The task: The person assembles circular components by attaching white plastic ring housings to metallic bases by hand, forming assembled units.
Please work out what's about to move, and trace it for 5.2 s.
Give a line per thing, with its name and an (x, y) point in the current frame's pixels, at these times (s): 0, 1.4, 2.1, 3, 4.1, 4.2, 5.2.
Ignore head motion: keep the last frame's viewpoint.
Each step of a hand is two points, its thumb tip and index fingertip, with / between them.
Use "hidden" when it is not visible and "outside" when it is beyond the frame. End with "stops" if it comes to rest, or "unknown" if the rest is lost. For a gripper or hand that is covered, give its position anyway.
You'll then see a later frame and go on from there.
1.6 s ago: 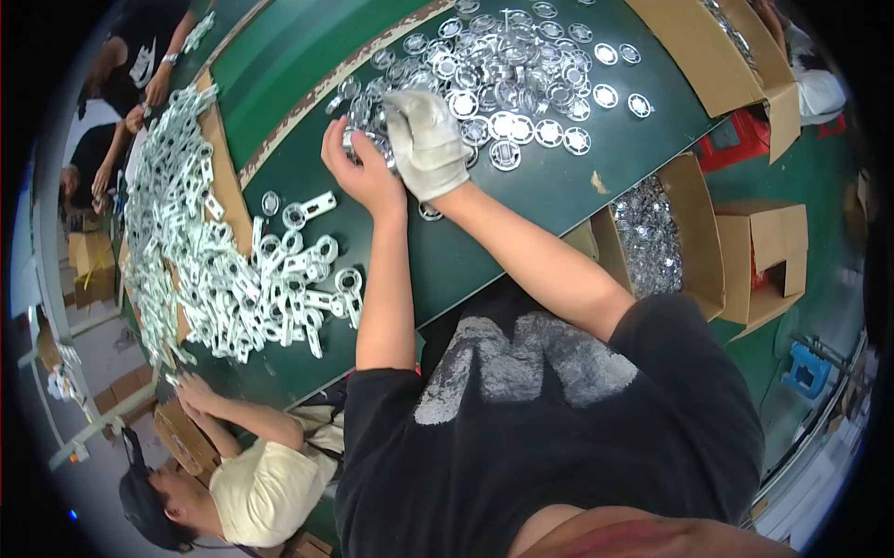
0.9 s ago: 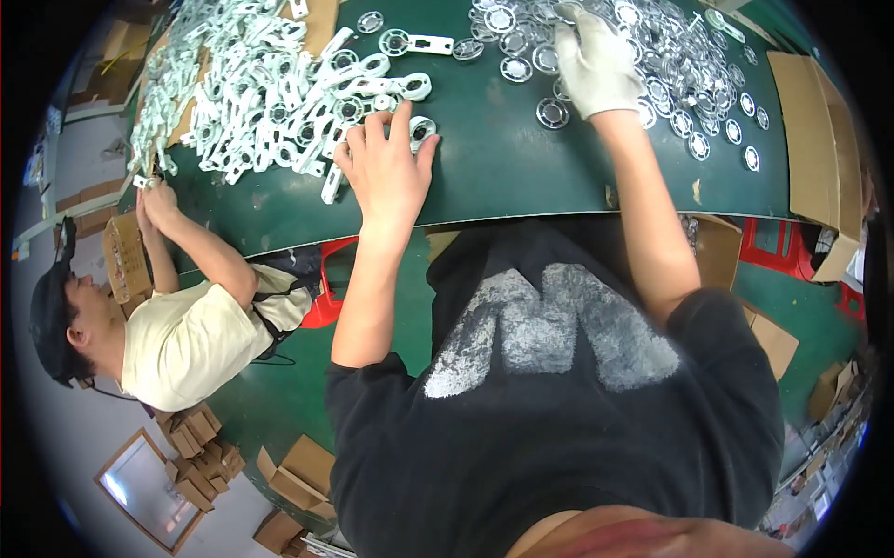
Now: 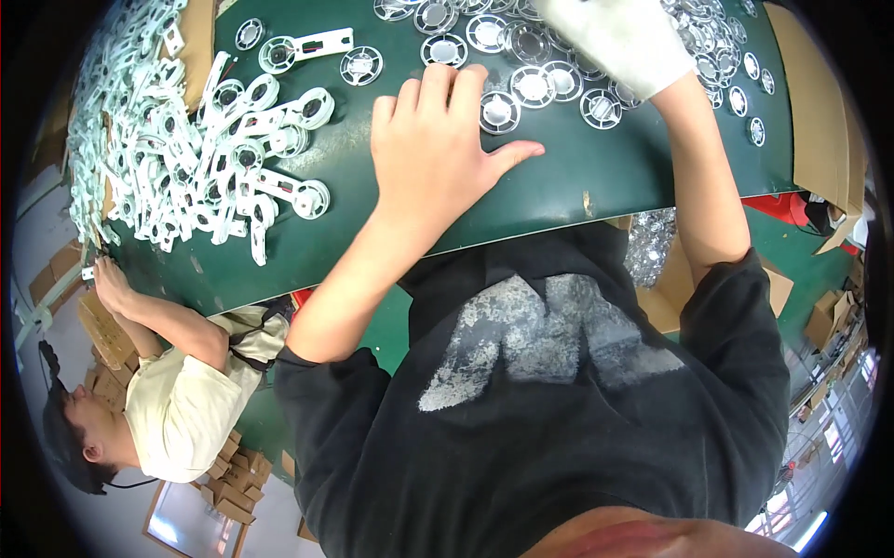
white plastic ring housing: hidden (535, 66) (506, 66) hidden hidden hidden hidden
round chrome spoked cap: (499, 112) (503, 67) (501, 98) hidden hidden hidden hidden
white plastic ring housing: (299, 49) (299, 49) (299, 49) (299, 49) (521, 61) (520, 62) (526, 90)
round chrome spoked cap: hidden hidden hidden (442, 42) (437, 86) (443, 84) (502, 84)
left hand: (531, 143)/(479, 87) (516, 108)/(495, 61) (527, 145)/outside outside (440, 108)/(437, 81) (447, 108)/(439, 76) (506, 99)/(477, 43)
right hand: outside (514, 88)/(513, 58) (488, 102)/(496, 118) (508, 89)/(494, 48) (541, 66)/(533, 17) (540, 69)/(533, 21) (520, 90)/(524, 88)

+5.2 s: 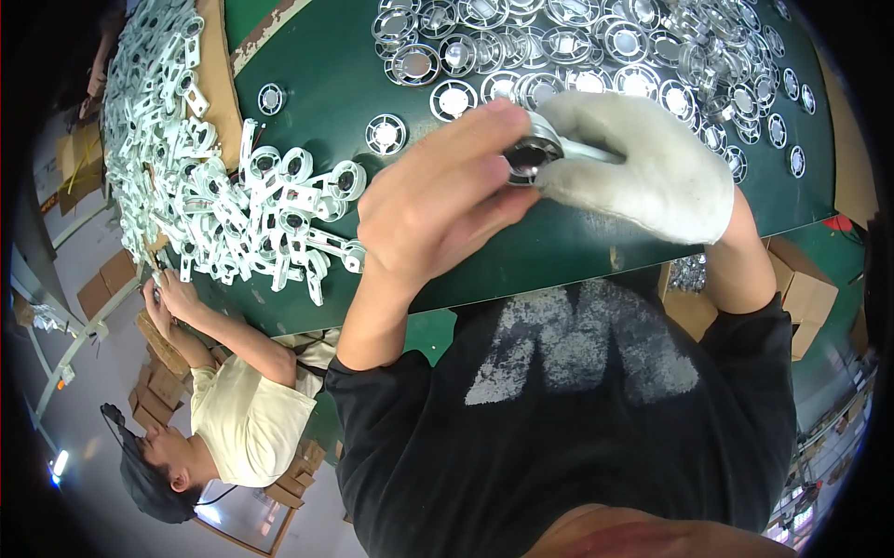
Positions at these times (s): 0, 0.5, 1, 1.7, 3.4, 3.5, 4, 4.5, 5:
white plastic ring housing: (556, 144) (540, 168) hidden hidden hidden hidden hidden hidden hidden
round chrome spoked cap: (527, 158) (539, 185) hidden hidden hidden hidden hidden hidden hidden
white plastic ring housing: hidden hidden hidden (249, 128) (551, 52) (553, 52) (532, 102) (529, 149) (539, 158)
round chrome spoked cap: (453, 100) (453, 100) (453, 100) (453, 100) (453, 100) (453, 100) (480, 127) (486, 160) (520, 193)
left hand: (530, 177)/(491, 142) (573, 204)/(559, 122) outside (265, 124)/(239, 111) (461, 170)/(458, 101) (458, 173)/(456, 103) (507, 154)/(453, 90) (530, 171)/(450, 108) (549, 199)/(499, 135)
right hand: (541, 175)/(550, 154) (528, 194)/(539, 140) (551, 120)/(540, 69) (539, 157)/(524, 120) (603, 33)/(565, 31) (604, 34)/(566, 32) (568, 80)/(530, 86) (584, 119)/(536, 69) (558, 194)/(543, 173)

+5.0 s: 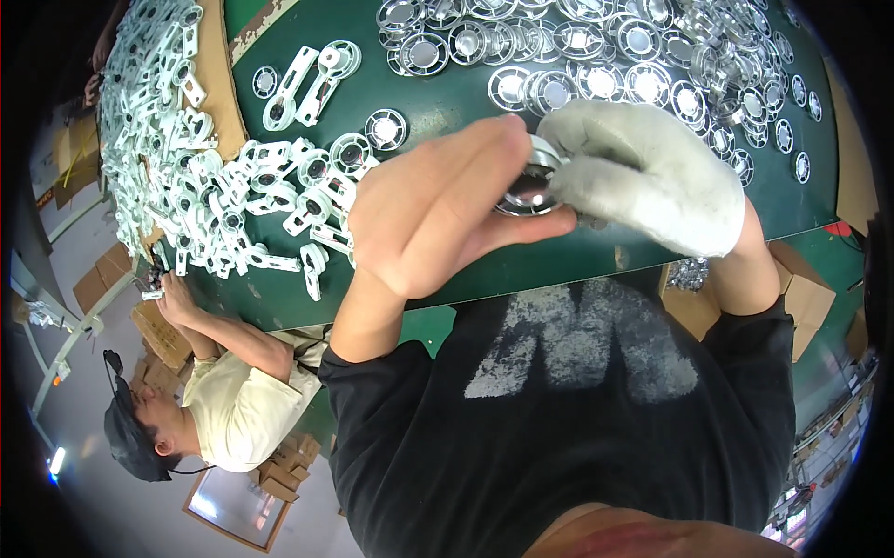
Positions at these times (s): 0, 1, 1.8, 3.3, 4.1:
white plastic ring housing: (328, 78) (328, 78) (535, 131) (566, 130) (545, 124)
round chrome spoked cap: (386, 130) (386, 130) hidden (530, 121) (538, 147)
left hand: (557, 195)/(509, 128) outside (525, 173)/(498, 72) (539, 165)/(525, 83) (547, 193)/(548, 94)
right hand: (567, 191)/(550, 168) (592, 84)/(571, 26) (541, 169)/(520, 64) (556, 128)/(564, 105) (523, 171)/(527, 137)

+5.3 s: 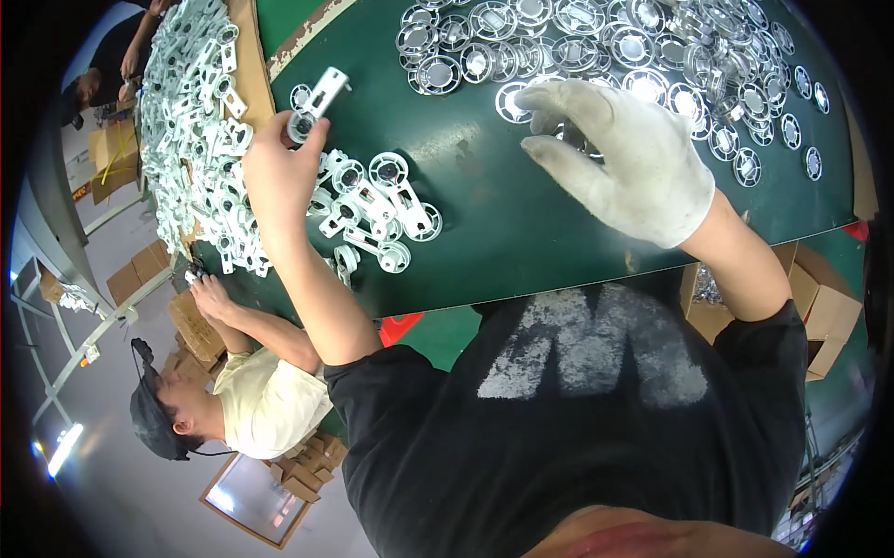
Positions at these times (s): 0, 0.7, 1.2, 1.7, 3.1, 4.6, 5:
white plastic ring housing: (314, 109) (599, 39) (564, 71) (541, 131) (542, 139) hidden hidden
round chrome spoked cap: hidden (570, 141) (514, 147) (502, 125) (543, 168) hidden hidden
white plastic ring housing: (400, 191) (400, 191) (400, 191) (400, 191) (400, 191) (518, 108) (585, 68)
left hand: (321, 122)/(293, 115) (572, 180)/(552, 131) (534, 172)/(531, 127) (537, 148)/(514, 114) (563, 217)/(529, 97) (506, 127)/(461, 75) (498, 159)/(504, 128)
right hand: (541, 144)/(534, 94) (604, 82)/outside (565, 95)/(562, 43) (545, 148)/(537, 100) (526, 189)/(532, 165) (535, 149)/(528, 65) (567, 83)/(572, 39)

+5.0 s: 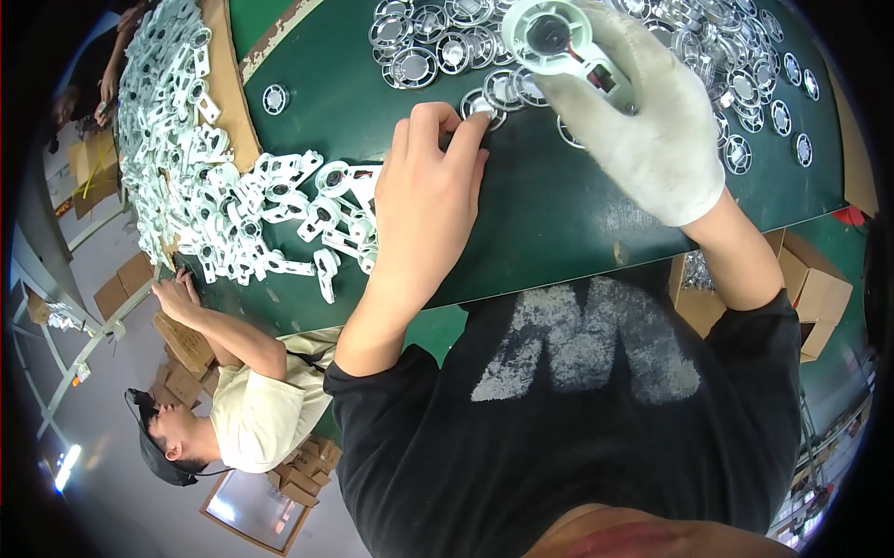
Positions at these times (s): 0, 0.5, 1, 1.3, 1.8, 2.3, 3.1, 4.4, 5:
white plastic ring housing: (570, 56) (548, 82) (550, 100) (547, 132) (548, 150) (518, 165) hidden hidden hidden
round chrome spoked cap: (482, 109) (485, 149) (422, 123) (512, 129) (514, 154) (513, 187) hidden hidden hidden
white plastic ring housing: (351, 177) (351, 177) (351, 177) (351, 177) (351, 177) (351, 177) (351, 177) (556, 105) (558, 153)
round chrome spoked cap: hidden hidden hidden hidden (435, 111) (435, 111) (435, 111) (453, 117) (519, 148)
left hand: (477, 157)/(482, 124) (501, 171)/(468, 136) (447, 144)/(405, 108) (529, 162)/(495, 95) (528, 176)/(500, 106) (546, 201)/(547, 134) (321, 139)/(304, 128) (472, 146)/(454, 86) (518, 183)/(529, 109)
right hand: (550, 74)/(554, 27) (556, 98)/(551, 50) (563, 115)/(558, 77) (559, 140)/(541, 99) (554, 186)/(532, 145) (519, 197)/(539, 162) (537, 138)/(521, 101) (562, 119)/(563, 102) (548, 180)/(567, 175)

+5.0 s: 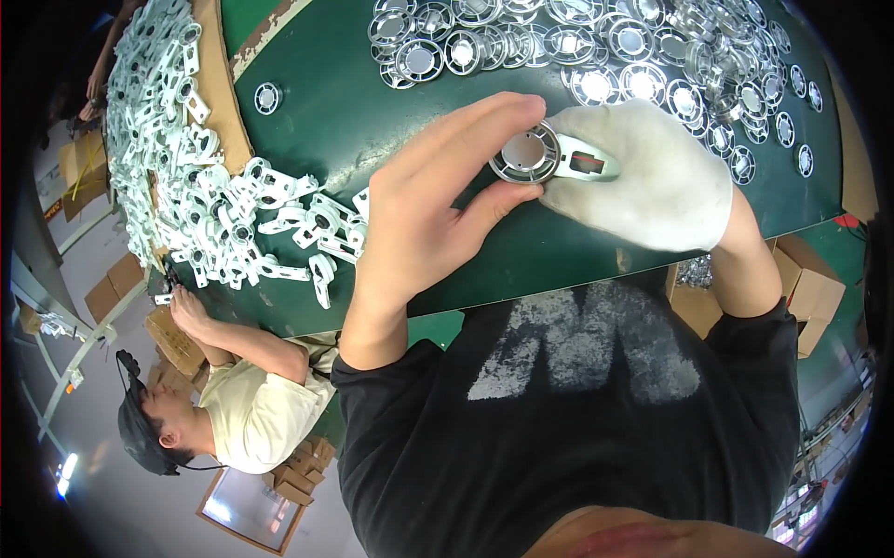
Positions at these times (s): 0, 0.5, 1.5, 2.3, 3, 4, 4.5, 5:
white plastic ring housing: (562, 156) (526, 160) hidden hidden hidden hidden hidden hidden
round chrome spoked cap: (524, 152) (525, 180) hidden hidden hidden hidden hidden hidden
white plastic ring housing: (371, 228) (371, 228) (386, 226) (571, 45) (549, 103) (566, 183) (520, 194) hidden
round chrome spoked cap: (511, 127) (511, 127) (511, 127) (520, 132) (471, 138) hidden hidden hidden
left hand: (521, 187)/(536, 114) (548, 206)/(552, 132) (436, 262)/(404, 229) (515, 158)/(517, 125) (510, 157)/(463, 95) (567, 235)/(542, 164) (550, 212)/(547, 157) (221, 47)/(232, 29)
right hand: (553, 185)/(570, 179) (523, 195)/(543, 165) (527, 158)/(527, 124) (572, 76)/(581, 47) (571, 107)/(563, 77) (523, 217)/(523, 183) (516, 203)/(527, 164) (531, 164)/(525, 121)

